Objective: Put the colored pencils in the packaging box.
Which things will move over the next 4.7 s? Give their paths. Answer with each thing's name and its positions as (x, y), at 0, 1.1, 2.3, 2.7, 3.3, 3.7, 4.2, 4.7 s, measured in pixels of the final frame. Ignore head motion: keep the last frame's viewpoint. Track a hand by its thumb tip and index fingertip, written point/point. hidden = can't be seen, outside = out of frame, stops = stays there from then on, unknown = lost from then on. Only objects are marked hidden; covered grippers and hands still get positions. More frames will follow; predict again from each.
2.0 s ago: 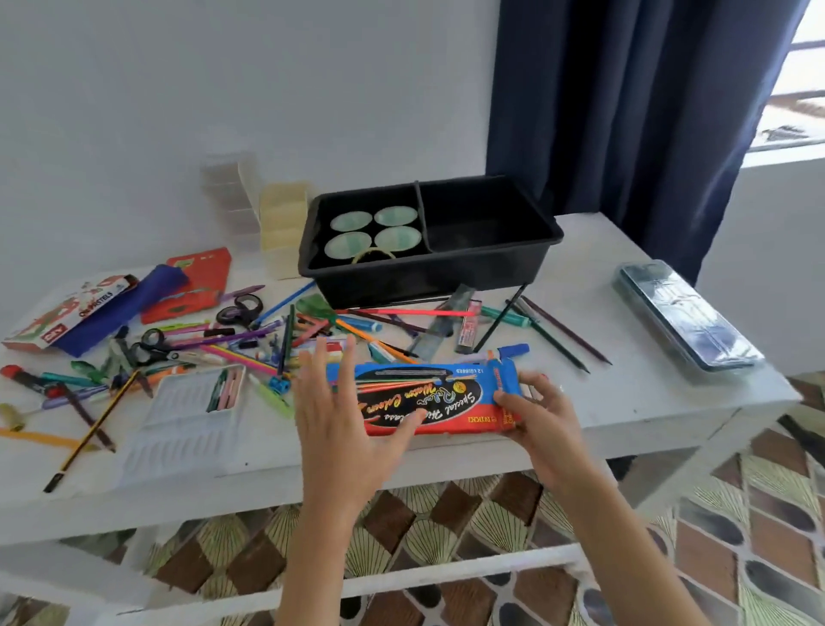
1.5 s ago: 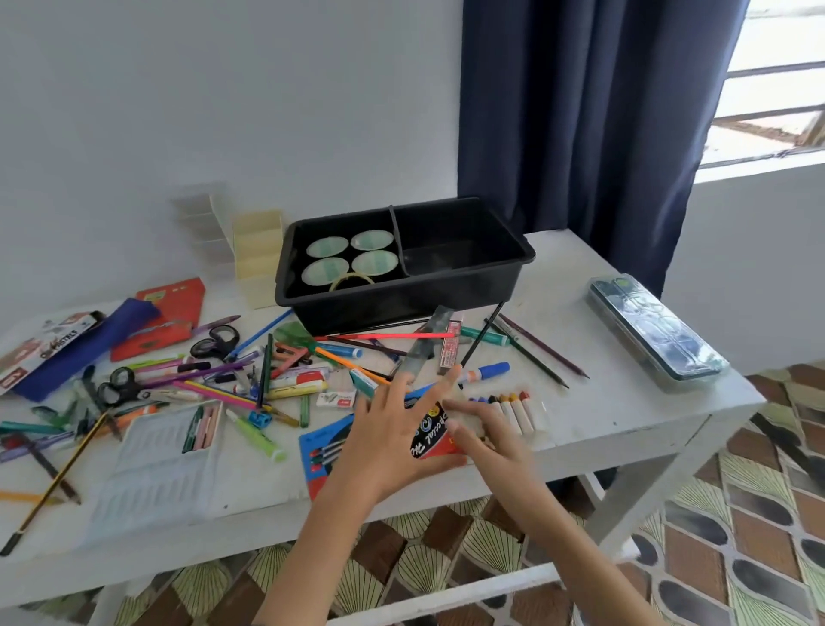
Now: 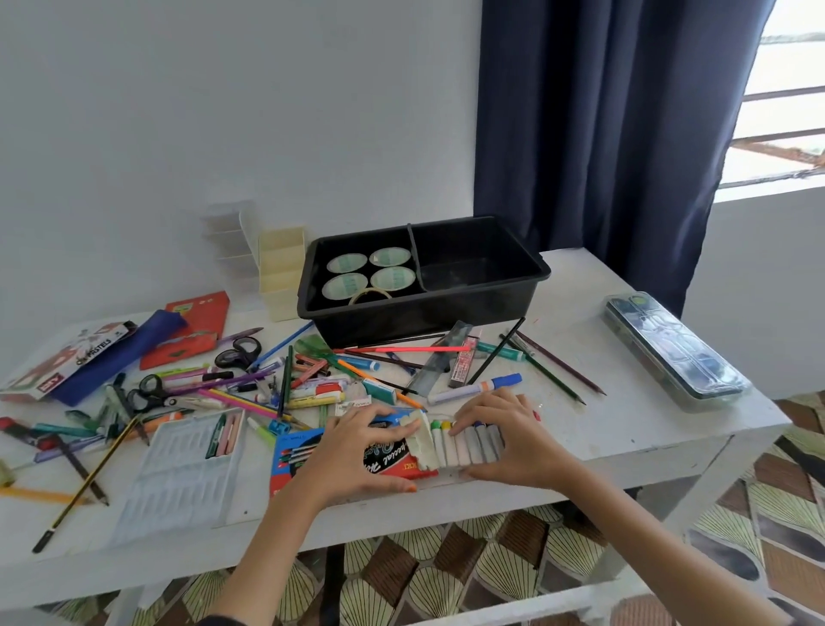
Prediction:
red and blue watercolour box: (355, 454) (403, 436) (449, 375) (444, 381) (445, 384) (448, 379) (516, 336) (621, 333)
left hand: (417, 484)/(420, 420) (472, 449)/(463, 382) (437, 309)/(434, 289) (448, 335)/(438, 316) (430, 340)/(428, 315) (435, 377)/(427, 348) (480, 377)/(474, 348) (565, 319)/(563, 311)
right hand: (458, 469)/(450, 431) (487, 404)/(471, 394) (460, 310)/(466, 320) (448, 315)/(453, 309) (467, 311)/(455, 309) (466, 393)/(468, 365) (525, 358)/(567, 327) (659, 364)/(698, 339)

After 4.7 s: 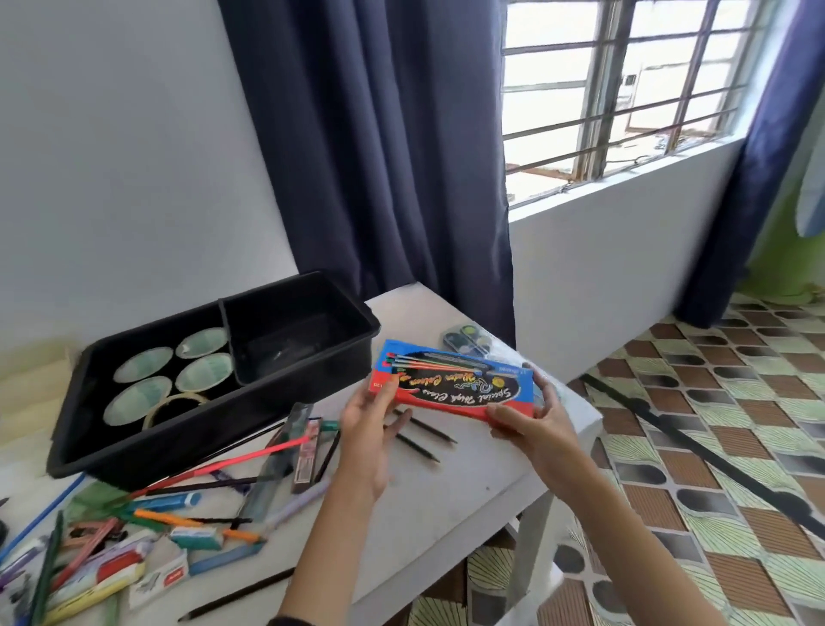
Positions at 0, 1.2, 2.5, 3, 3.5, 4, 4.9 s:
red and blue watercolour box: (451, 382) (507, 354) hidden hidden hidden hidden hidden
left hand: (396, 382)/(396, 371) (485, 353)/(487, 359) outside outside outside outside outside
right hand: (488, 410)/(516, 368) (514, 392)/(532, 347) outside outside outside outside outside

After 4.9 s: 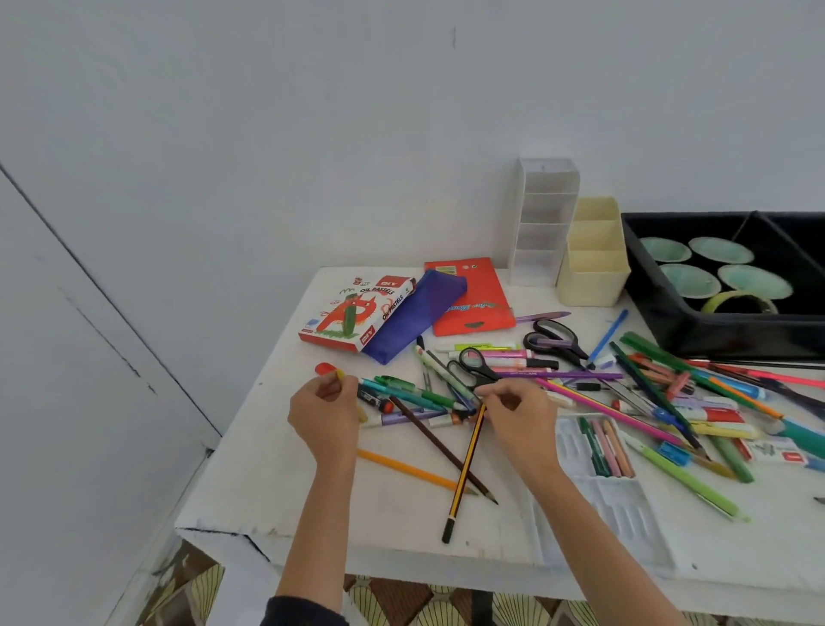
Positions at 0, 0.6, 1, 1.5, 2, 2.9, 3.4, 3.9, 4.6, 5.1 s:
yellow oil pastel: (343, 379) (544, 390) (624, 416) (585, 437) stops
lavender oil pastel: (557, 342) (557, 342) (557, 342) (557, 342) (557, 342) (560, 333) (577, 361) (608, 402) (576, 441) (565, 434)
teal oil pastel: hidden hidden hidden hidden hidden hidden hidden (535, 391) (544, 430) (530, 427)
left hand: (346, 376)/(335, 371) (539, 383)/(536, 375) (556, 436)/(564, 417) (556, 441)/(559, 420) (554, 434)/(563, 421) (509, 367)/(513, 364) (507, 390)/(510, 379) (529, 386)/(533, 372) (548, 427)/(543, 413) (529, 415)/(513, 397)
right hand: (492, 394)/(478, 388) (543, 409)/(537, 380) (607, 429)/(626, 385) (578, 443)/(575, 416) (584, 465)/(582, 441) (579, 345)/(569, 339) (586, 373)/(576, 369) (593, 417)/(608, 374) (574, 453)/(569, 411) (578, 469)/(568, 452)

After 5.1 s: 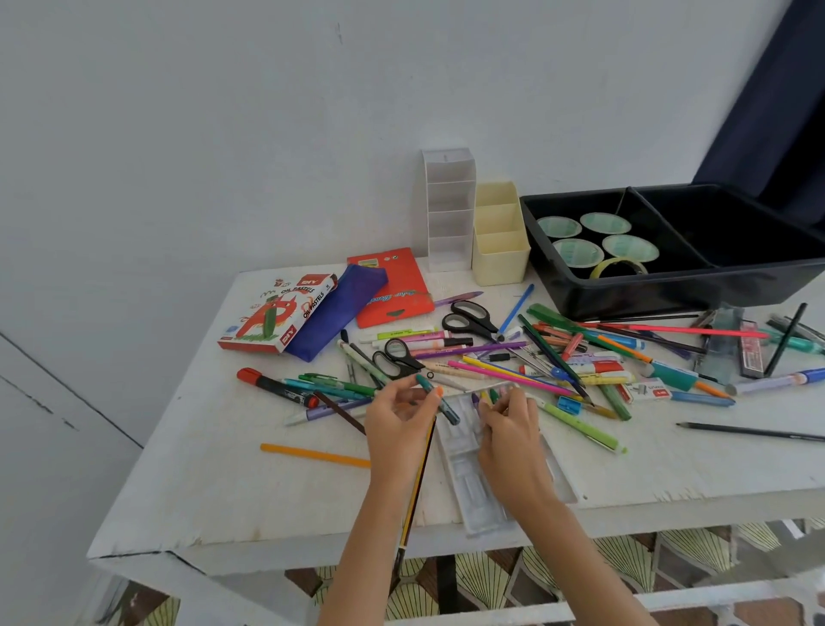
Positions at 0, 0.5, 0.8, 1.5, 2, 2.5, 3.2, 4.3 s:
teal oil pastel: (438, 400) (471, 407) (475, 406) hidden hidden (472, 411) stops
gray oil pastel: hidden hidden hidden hidden hidden hidden (439, 379) (461, 413)
yellow and black striped pencil: (415, 497) (415, 497) (415, 497) (413, 434) (391, 399) (408, 465) (392, 407) (391, 431)
dark gray paintbrush: hidden hidden hidden (380, 372) (368, 351) (368, 348) (377, 350) (380, 351)
left hand: (437, 389)/(422, 375) (482, 401)/(474, 401) (470, 404)/(476, 415) (416, 423)/(415, 412) (395, 389)/(392, 386) (392, 407)/(383, 395) (398, 386)/(396, 383) (465, 441)/(457, 423)
right hand: (490, 432)/(482, 418) (501, 419)/(487, 397) (494, 416)/(479, 398) (430, 392)/(411, 383) (403, 369)/(391, 364) (370, 378)/(380, 366) (453, 365)/(447, 360) (459, 436)/(467, 436)

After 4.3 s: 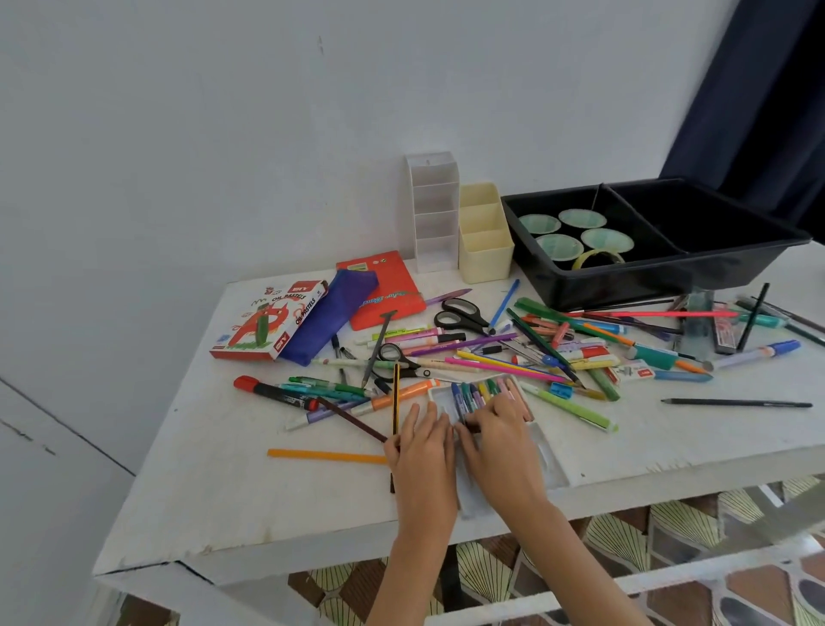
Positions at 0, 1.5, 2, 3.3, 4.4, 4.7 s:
black oil pastel: hidden hidden (494, 348) (564, 364) (455, 411) (450, 403)
left hand: (467, 429)/(458, 414) (524, 347)/(528, 338) (541, 320)/(543, 320) (516, 338)/(514, 331) (453, 428)/(458, 404) (447, 429)/(443, 397)
right hand: (460, 426)/(468, 426) (595, 350)/(579, 337) (570, 329)/(565, 324) (572, 332)/(567, 324) (463, 436)/(450, 416) (463, 436)/(445, 419)

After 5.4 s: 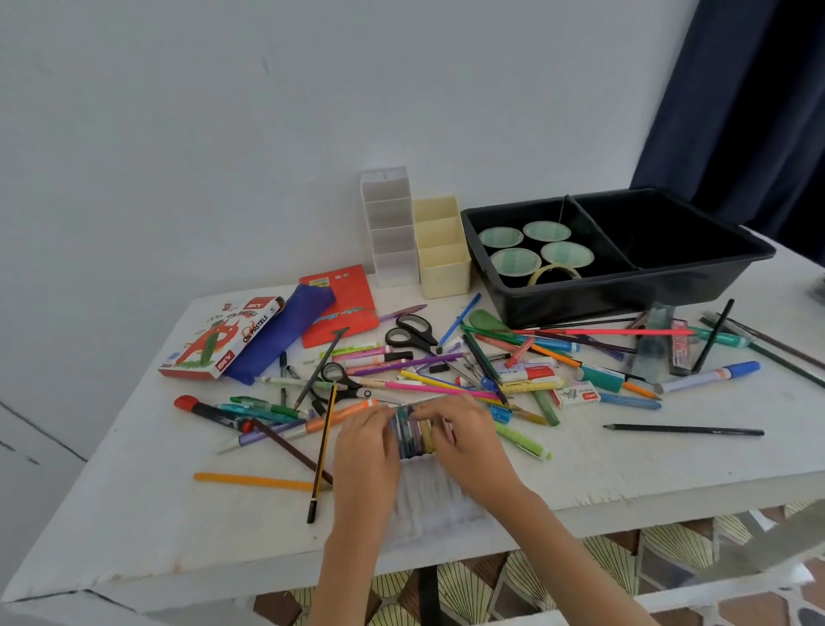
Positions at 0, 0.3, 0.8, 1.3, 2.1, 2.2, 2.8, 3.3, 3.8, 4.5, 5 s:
red oil pastel: hidden hidden hidden (511, 332) (731, 374) (727, 373) (684, 375) (572, 411) (482, 469) (474, 472) (475, 473)
dark purple oil pastel: hidden hidden hidden hidden hidden hidden (626, 323) (529, 372) (454, 482) (465, 483) (463, 472)
left hand: (388, 426)/(394, 407) (436, 378)/(443, 361) (468, 359)/(477, 343) (485, 346)/(496, 331) (629, 344)/(627, 331) (631, 345)/(633, 331) (618, 309)/(618, 301) (537, 373)/(541, 363) (462, 490)/(467, 466) (469, 528)/(480, 493) (476, 514)/(484, 489)
right hand: (436, 423)/(412, 416) (506, 348)/(497, 342) (511, 340)/(511, 332) (513, 330)/(511, 324) (739, 330)/(723, 331) (735, 331)/(719, 332) (691, 339)/(677, 341) (588, 383)/(577, 379) (491, 482)/(492, 469) (479, 520)/(463, 506) (490, 511)/(472, 491)

